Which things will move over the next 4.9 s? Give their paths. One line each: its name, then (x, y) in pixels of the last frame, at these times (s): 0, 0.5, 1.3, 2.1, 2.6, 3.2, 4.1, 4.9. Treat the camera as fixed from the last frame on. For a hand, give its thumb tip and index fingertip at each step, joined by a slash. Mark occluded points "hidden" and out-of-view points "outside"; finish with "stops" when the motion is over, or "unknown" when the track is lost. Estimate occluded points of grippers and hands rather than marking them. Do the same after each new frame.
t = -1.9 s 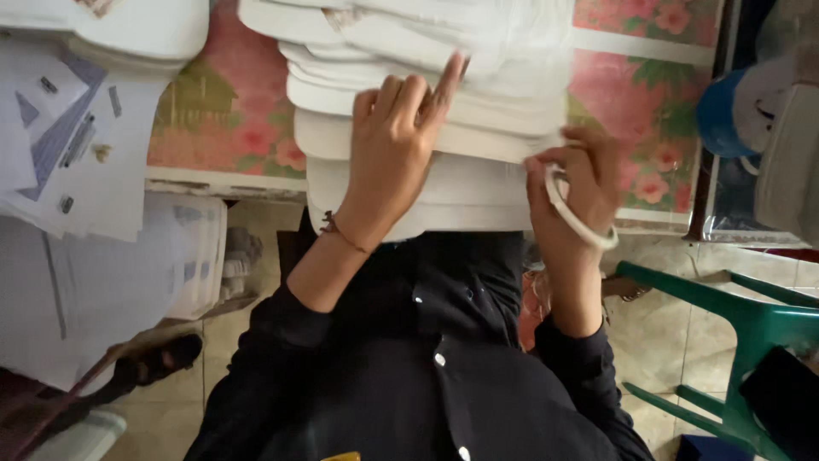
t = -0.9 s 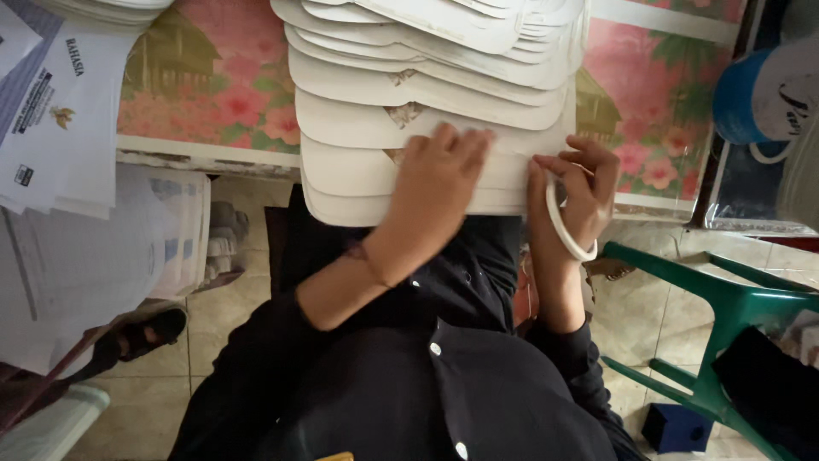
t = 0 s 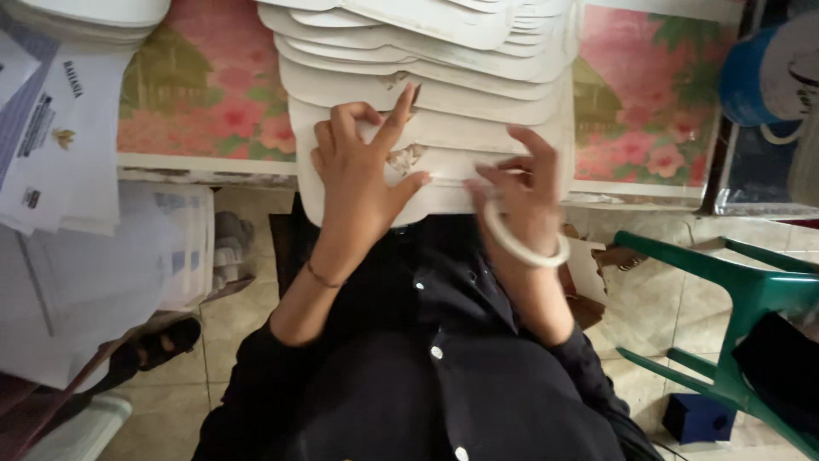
white tape roll: (526, 234) (603, 219) (591, 196) (483, 204) (578, 208) (569, 223) (501, 242) (617, 232)
white die-cut cardboard sheet: (433, 183) (438, 179) (430, 119) stops
white die-cut cardboard sheet: hidden hidden (430, 182) (430, 182) (433, 181) (432, 149) stops
white die-cut cardboard sheet: hidden hidden hidden hidden hidden (431, 194) (431, 194) (446, 181)
left hand: (430, 174)/(409, 89) (515, 193)/(532, 120) (498, 148)/(513, 146) (409, 146)/(376, 65) (413, 151)/(383, 65) (492, 190)/(511, 165) (427, 194)/(414, 108) (426, 149)/(462, 124)
right hand: (468, 178)/(474, 170) (546, 168)/(559, 176) (540, 141)/(546, 137) (427, 162)/(426, 162) (519, 162)/(533, 170) (523, 170)/(529, 170) (445, 199)/(447, 194) (569, 171)/(581, 186)

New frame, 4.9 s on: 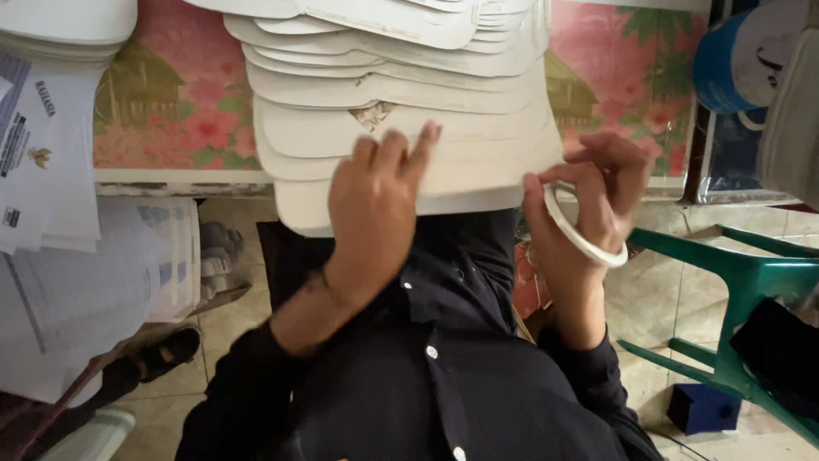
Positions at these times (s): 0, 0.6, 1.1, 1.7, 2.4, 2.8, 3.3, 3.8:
white tape roll: (585, 227) (551, 215) (509, 241) (564, 248) (501, 255) (567, 227) (563, 207) (542, 224)
white die-cut cardboard sheet: (416, 183) (400, 171) hidden hidden hidden hidden hidden hidden
white die-cut cardboard sheet: hidden (401, 196) (401, 196) (401, 196) (401, 196) (408, 195) (398, 142) (396, 144)
left hand: (397, 152)/(429, 125) (471, 181)/(485, 154) (402, 183)/(427, 143) (405, 208)/(406, 130) (410, 210)/(405, 125) (460, 197)/(470, 108) (385, 104)/(425, 60) (476, 178)/(495, 163)
right hand: (535, 168)/(547, 182) (500, 163)/(512, 172) (450, 206)/(455, 198) (502, 187)/(515, 188) (448, 201)/(454, 177) (513, 192)/(529, 195) (511, 156)/(512, 157) (492, 173)/(498, 174)

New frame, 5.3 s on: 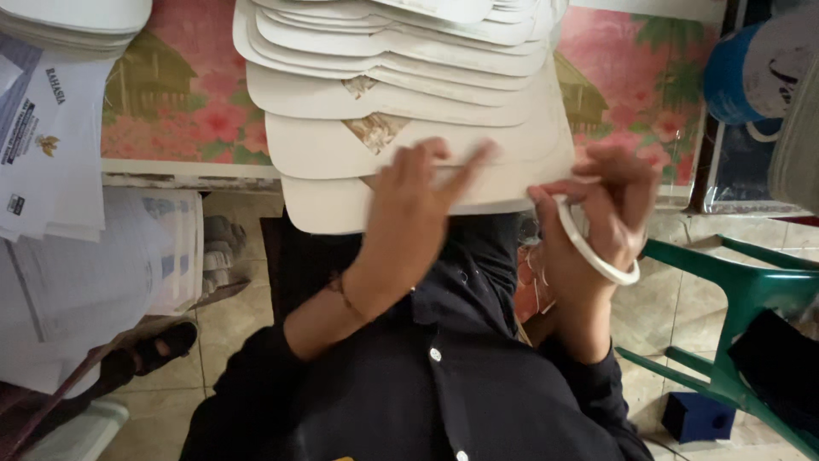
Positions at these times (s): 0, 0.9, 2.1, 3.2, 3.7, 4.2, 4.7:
white tape roll: (598, 245) (546, 244) (608, 244) (542, 237) (489, 239) (577, 223) (593, 201)
white die-cut cardboard sheet: (420, 190) (410, 170) hidden hidden hidden hidden hidden
white die-cut cardboard sheet: hidden (410, 199) (426, 192) (413, 186) (413, 186) (417, 190) (421, 146)
left hand: (442, 183)/(493, 148) (474, 175)/(498, 149) (476, 203)/(507, 154) (419, 154)/(454, 121) (418, 190)/(387, 98) (473, 180)/(478, 101) (419, 78)/(480, 50)
right hand: (527, 186)/(550, 187) (498, 187)/(502, 181) (542, 187)/(565, 188) (483, 192)/(492, 186) (431, 196)/(435, 197) (524, 187)/(534, 194) (543, 144)/(550, 151)

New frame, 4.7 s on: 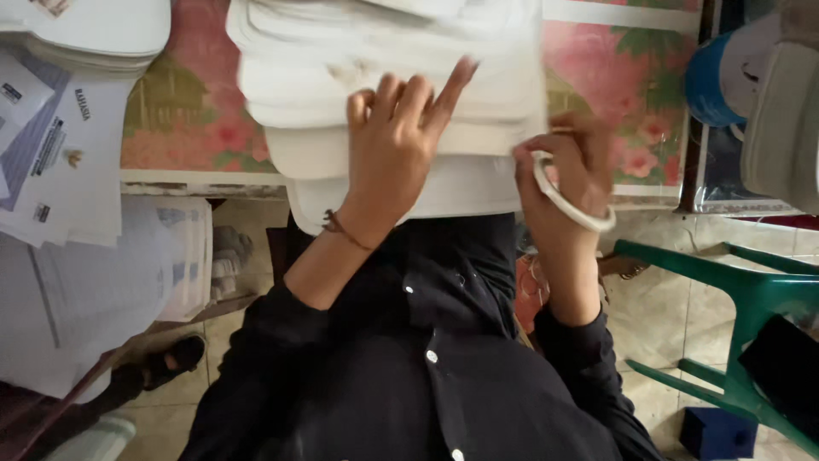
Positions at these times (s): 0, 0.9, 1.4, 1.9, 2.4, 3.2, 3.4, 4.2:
white tape roll: (573, 196) (514, 238) (504, 238) (565, 223) (565, 199) (541, 228) (542, 223) (550, 242)
white die-cut cardboard sheet: (407, 145) (390, 143) stops
white die-cut cardboard sheet: (420, 192) (420, 192) (420, 192) (413, 196) (410, 143) (396, 134) stops
left hand: (410, 89)/(461, 60) (400, 170)/(434, 120) (409, 205)/(396, 114) (460, 199)/(466, 123) (395, 86)/(445, 57) (463, 168)/(466, 167) (476, 186)/(476, 176) (451, 174)/(471, 147)
right hand: (524, 144)/(531, 151) (457, 204)/(460, 196) (450, 193)/(457, 179) (511, 189)/(526, 188) (515, 144)/(525, 148) (500, 173)/(502, 171) (501, 169)/(504, 167) (503, 186)/(508, 179)

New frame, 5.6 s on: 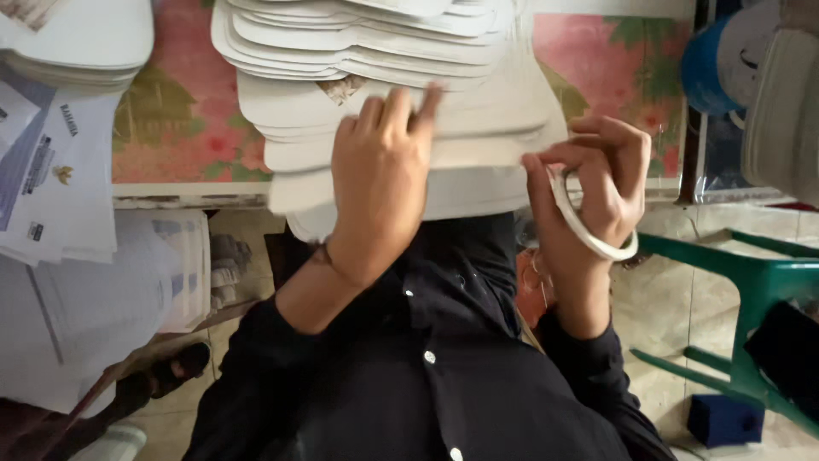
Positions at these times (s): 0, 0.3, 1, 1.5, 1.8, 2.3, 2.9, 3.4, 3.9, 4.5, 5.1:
white tape roll: (594, 218) (555, 202) (524, 240) (487, 242) (575, 223) (603, 217) (548, 208) (501, 235) (490, 238) (572, 229) (549, 198)
white die-cut cardboard sheet: (416, 166) (398, 161) (376, 148) stops
white die-cut cardboard sheet: (422, 201) (422, 201) (422, 201) (422, 201) (409, 197) (417, 189) (392, 153) stops
left hand: (401, 124)/(435, 82) (432, 167)/(457, 134) (434, 176)/(453, 142) (411, 200)/(378, 112) (413, 200)/(401, 117) (450, 123)/(440, 97) (462, 185)/(478, 161) (394, 180)/(413, 117) (397, 205)/(380, 121) (482, 226)/(488, 160) (447, 179)/(462, 152)
right hand: (529, 148)/(544, 162) (503, 161)/(511, 156) (475, 192)/(472, 183) (430, 200)/(436, 199) (511, 186)/(530, 183) (524, 152)/(562, 165) (499, 164)/(506, 159) (441, 209)/(444, 197) (433, 197)/(443, 174) (501, 184)/(523, 188) (496, 156)/(498, 161)

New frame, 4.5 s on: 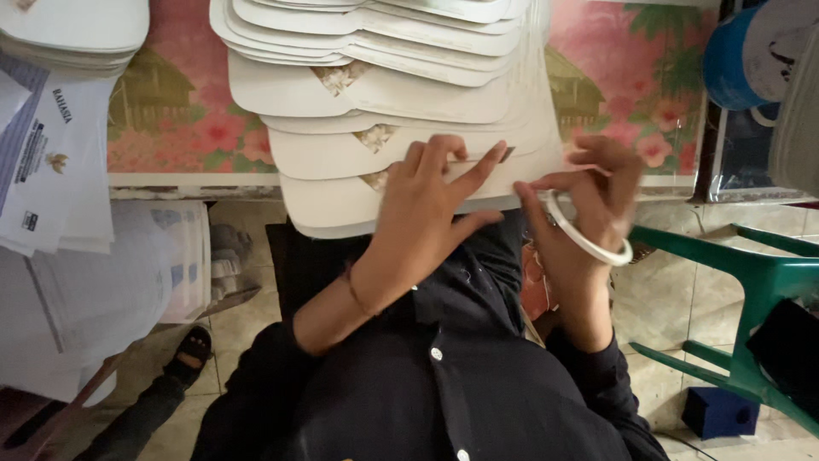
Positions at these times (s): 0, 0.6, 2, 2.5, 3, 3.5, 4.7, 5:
white tape roll: (589, 229) (565, 195) (577, 230) (585, 224) (553, 212) (529, 239) (583, 235) (575, 204)
white die-cut cardboard sheet: (416, 191) (413, 192) (416, 191) (418, 179) (406, 173) hidden hidden hidden
white die-cut cardboard sheet: hidden hidden hidden (412, 200) (412, 200) (412, 200) (413, 194) (410, 157)
left hand: (493, 222)/(503, 154) (457, 173)/(474, 144) (427, 212)/(422, 118) (390, 145)/(437, 107) (468, 183)/(489, 157) (400, 168)/(425, 117) (483, 206)/(484, 136) (385, 109)/(432, 67)
right hand: (515, 179)/(538, 184) (511, 150)/(513, 155) (515, 191)/(533, 187) (522, 169)/(538, 175) (505, 162)/(511, 159) (470, 196)/(472, 186) (518, 183)/(541, 189) (511, 151)/(529, 157)

